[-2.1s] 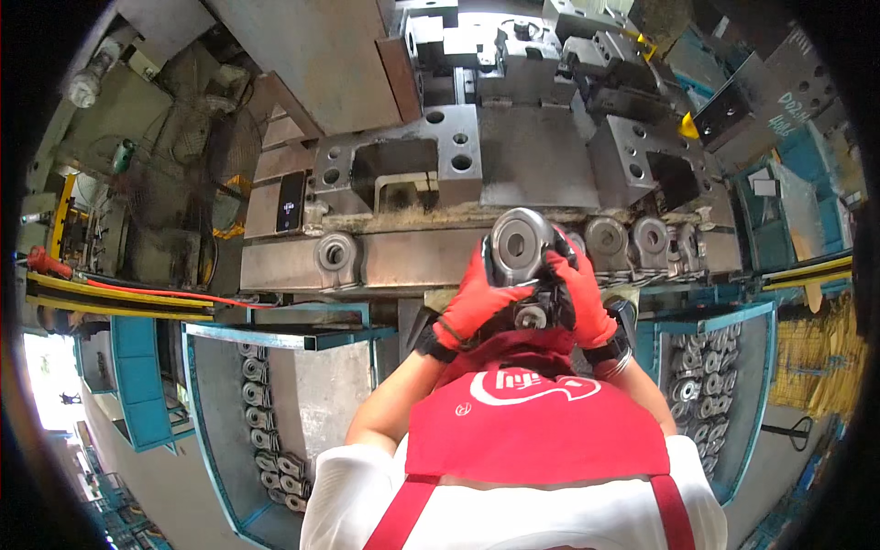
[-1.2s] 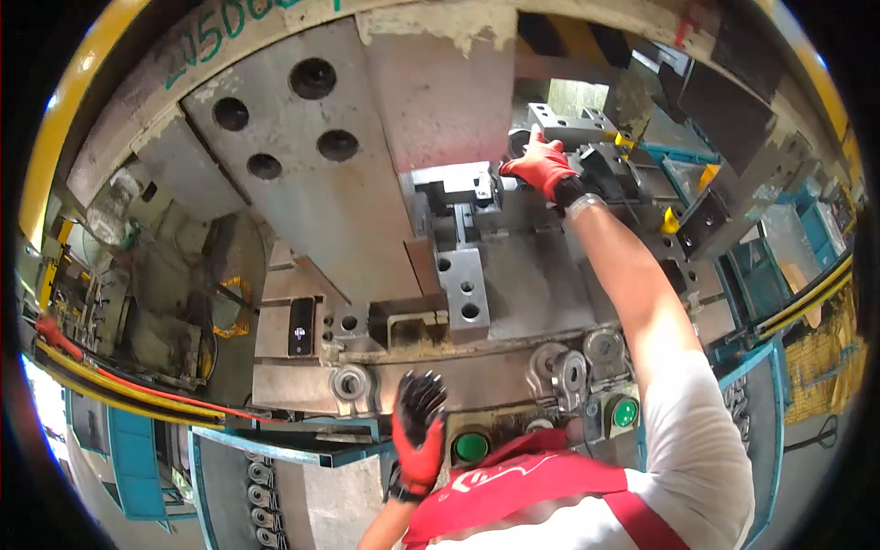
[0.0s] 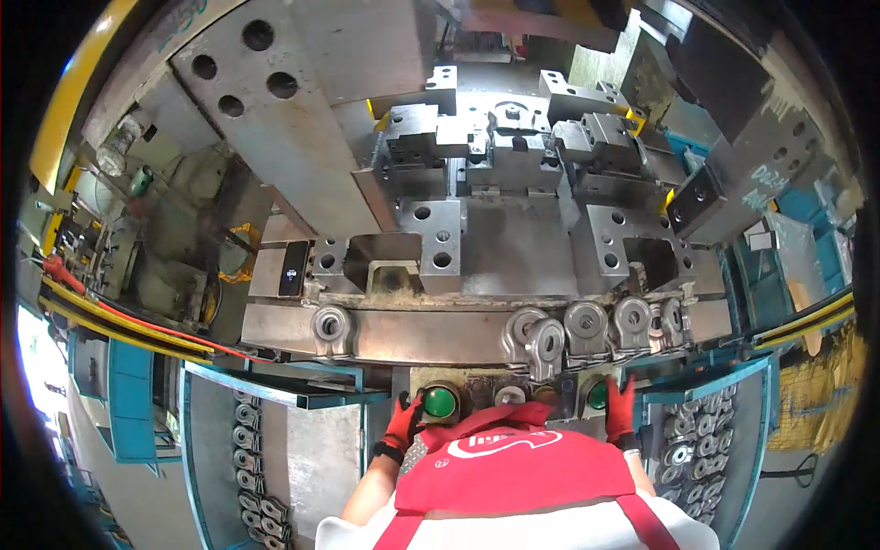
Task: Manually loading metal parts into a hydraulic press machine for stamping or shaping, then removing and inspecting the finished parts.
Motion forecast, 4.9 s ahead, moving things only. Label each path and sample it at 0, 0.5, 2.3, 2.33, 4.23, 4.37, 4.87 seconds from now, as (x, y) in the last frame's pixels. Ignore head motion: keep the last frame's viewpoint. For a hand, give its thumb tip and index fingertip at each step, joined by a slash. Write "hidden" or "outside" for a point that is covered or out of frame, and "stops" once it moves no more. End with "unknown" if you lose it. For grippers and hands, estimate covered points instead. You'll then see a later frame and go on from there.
left hand: (428, 410)/(414, 393) (431, 400)/(404, 385) (517, 146)/(507, 117) (515, 142)/(503, 113) (334, 393)/(296, 382) (334, 406)/(298, 398) (355, 408)/(320, 401)
right hand: (612, 377)/(634, 366) (587, 396)/(620, 377) (608, 413)/(622, 408) (611, 412)/(625, 406) (505, 124)/(534, 92) (499, 128)/(517, 113) (488, 131)/(515, 116)

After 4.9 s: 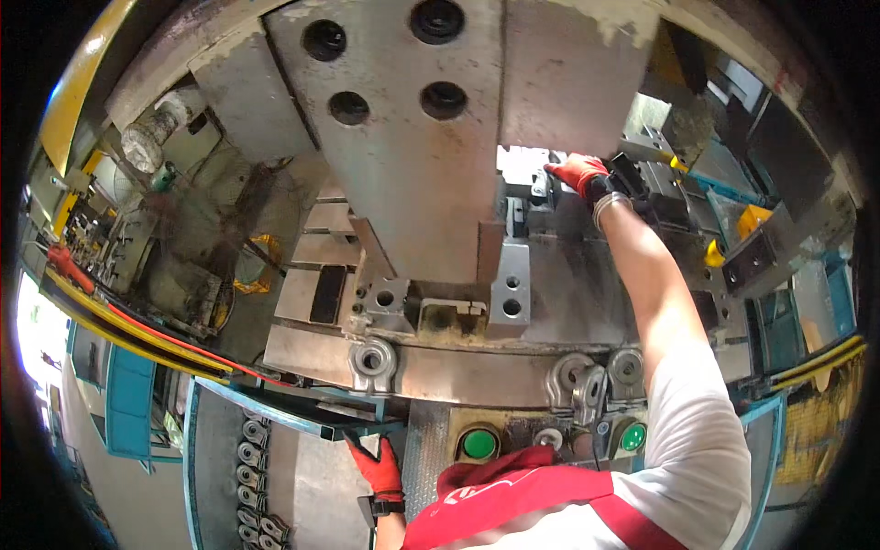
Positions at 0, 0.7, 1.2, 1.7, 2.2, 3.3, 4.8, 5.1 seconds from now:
stamped steel ring bracket: hidden (563, 155) (563, 155) (563, 155) (563, 155) (597, 251) (426, 375) (426, 375)
stamped steel ring bracket: (591, 392) (591, 392) (591, 392) (591, 392) (591, 392) (592, 389) (603, 370) (593, 211)
left hand: (384, 443)/(346, 433) (468, 437)/(443, 420) (461, 435)/(429, 420) (453, 433)/(427, 419) (523, 398)/(500, 372) (594, 306)/(554, 229) (593, 417)/(591, 406) (532, 407)/(532, 378)
right hand: (544, 171)/(569, 156) (627, 431)/(646, 423) (614, 433)/(643, 422) (616, 432)/(643, 421) (616, 433)/(640, 422) (579, 416)/(609, 375) (589, 393)/(628, 342) (581, 244)/(623, 195)

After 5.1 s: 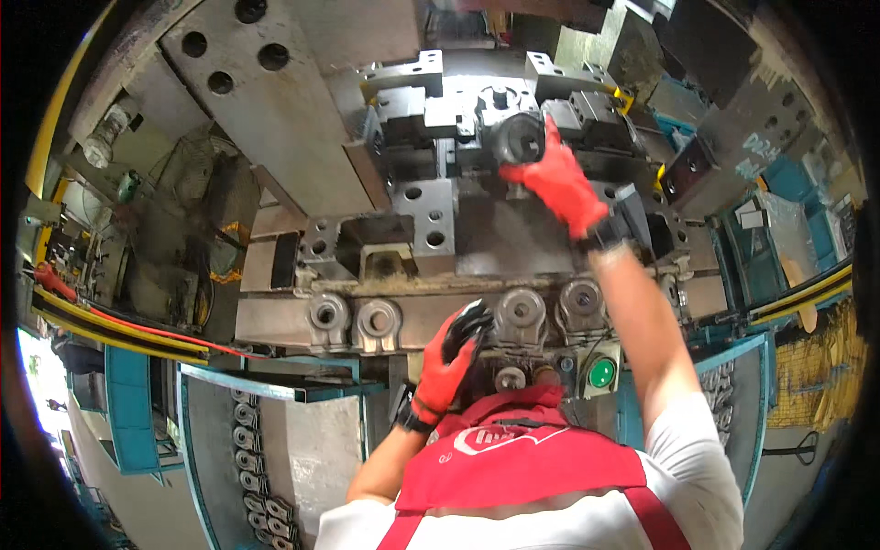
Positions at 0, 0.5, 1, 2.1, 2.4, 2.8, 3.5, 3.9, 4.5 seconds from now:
stamped steel ring bracket: (521, 142) hidden hidden (489, 98) (490, 97) (490, 97) (491, 96) (491, 75) (402, 330)
left hand: (475, 342)/(473, 312) (374, 383)/(369, 371) (377, 394)/(370, 384) (426, 392)/(398, 379) (430, 390)/(401, 376) (429, 392)/(396, 377) (529, 106)/(471, 79) (515, 93)/(471, 69) (431, 359)/(372, 322)
right hand: (507, 173)/(552, 123) (480, 110)/(494, 98) (474, 109)/(502, 92) (587, 375)/(618, 362) (587, 374)/(618, 360) (586, 374)/(618, 360) (586, 377)/(616, 367) (623, 365)/(641, 353) (502, 330)/(537, 277)

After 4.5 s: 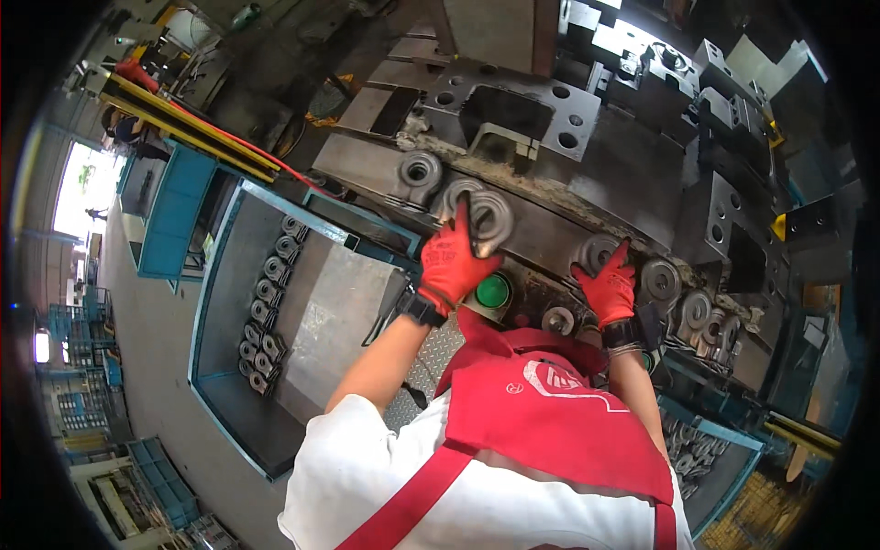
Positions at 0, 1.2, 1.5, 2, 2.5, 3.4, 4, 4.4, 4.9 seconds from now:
stamped steel ring bracket: (485, 220) (465, 195) stops
stamped steel ring bracket: (600, 257) (681, 51) (679, 52) (676, 55) (673, 57) (673, 57) (673, 57) (673, 57) (664, 57)
left hand: (501, 259)/(462, 196) (439, 264)/(421, 236) (423, 275)/(407, 250) (415, 287)/(397, 266) (442, 279)/(430, 262) (474, 290)/(455, 268) (477, 289)/(458, 265) (567, 235)/(554, 195) (686, 79)/(649, 38)
right hand: (575, 271)/(631, 241) (661, 66)/(702, 47) (659, 65)/(688, 58) (655, 60)/(678, 69) (618, 193)/(657, 158) (619, 360)/(653, 368) (622, 359)/(654, 366) (622, 357)/(652, 365) (618, 368)/(643, 378)

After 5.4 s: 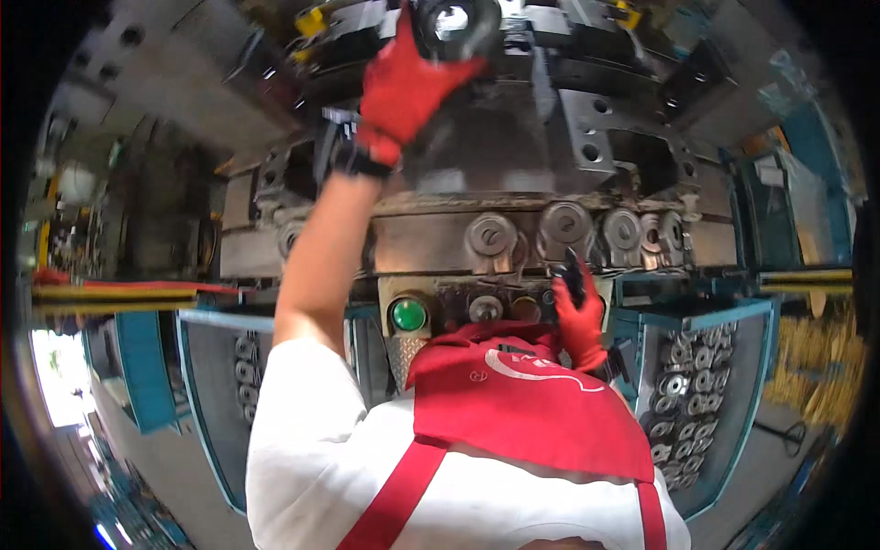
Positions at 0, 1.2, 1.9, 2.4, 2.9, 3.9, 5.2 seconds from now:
stamped steel ring bracket: (455, 25) (341, 241) stops
stamped steel ring bracket: (491, 238) (474, 221) (475, 74) (473, 0) (473, 0) hidden outside
left hand: (480, 73)/(409, 8) (346, 277)/(305, 263) (340, 323)/(313, 311) (358, 315)/(336, 305) (413, 309)/(383, 297) (408, 304)/(378, 294) (501, 4)/outside
right hand: (561, 286)/(574, 262) (469, 257)/(502, 179) (474, 16)/outside (444, 100)/(482, 44) (581, 310)/(616, 301) (575, 305)/(614, 296) (607, 312)/(627, 304)

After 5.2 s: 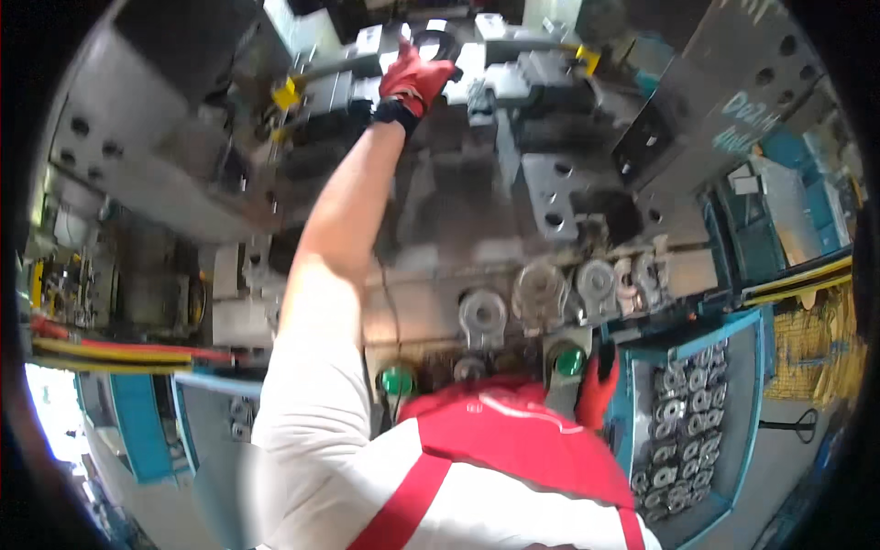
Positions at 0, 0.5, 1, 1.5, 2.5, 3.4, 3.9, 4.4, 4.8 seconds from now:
stamped steel ring bracket: (435, 48) (393, 316) (391, 308) (381, 312) stops
stamped steel ring bracket: (483, 316) (485, 307) (475, 321) (478, 317) hidden (441, 68) (441, 68) hidden hidden
left hand: (462, 71)/(405, 34) (417, 337)/(364, 303) (413, 327)/(374, 295) (394, 341)/(357, 318) (335, 394)/(310, 382) (400, 378)/(385, 364) (397, 378)/(379, 363) (398, 377)/(377, 365) (402, 379)/(377, 372)
right hand: (589, 359)/(609, 347) (467, 351)/(473, 308) (468, 362)/(478, 313) (473, 345)/(497, 288) (429, 79)/(468, 42) (572, 351)/(604, 337) (563, 356)/(598, 339) stops

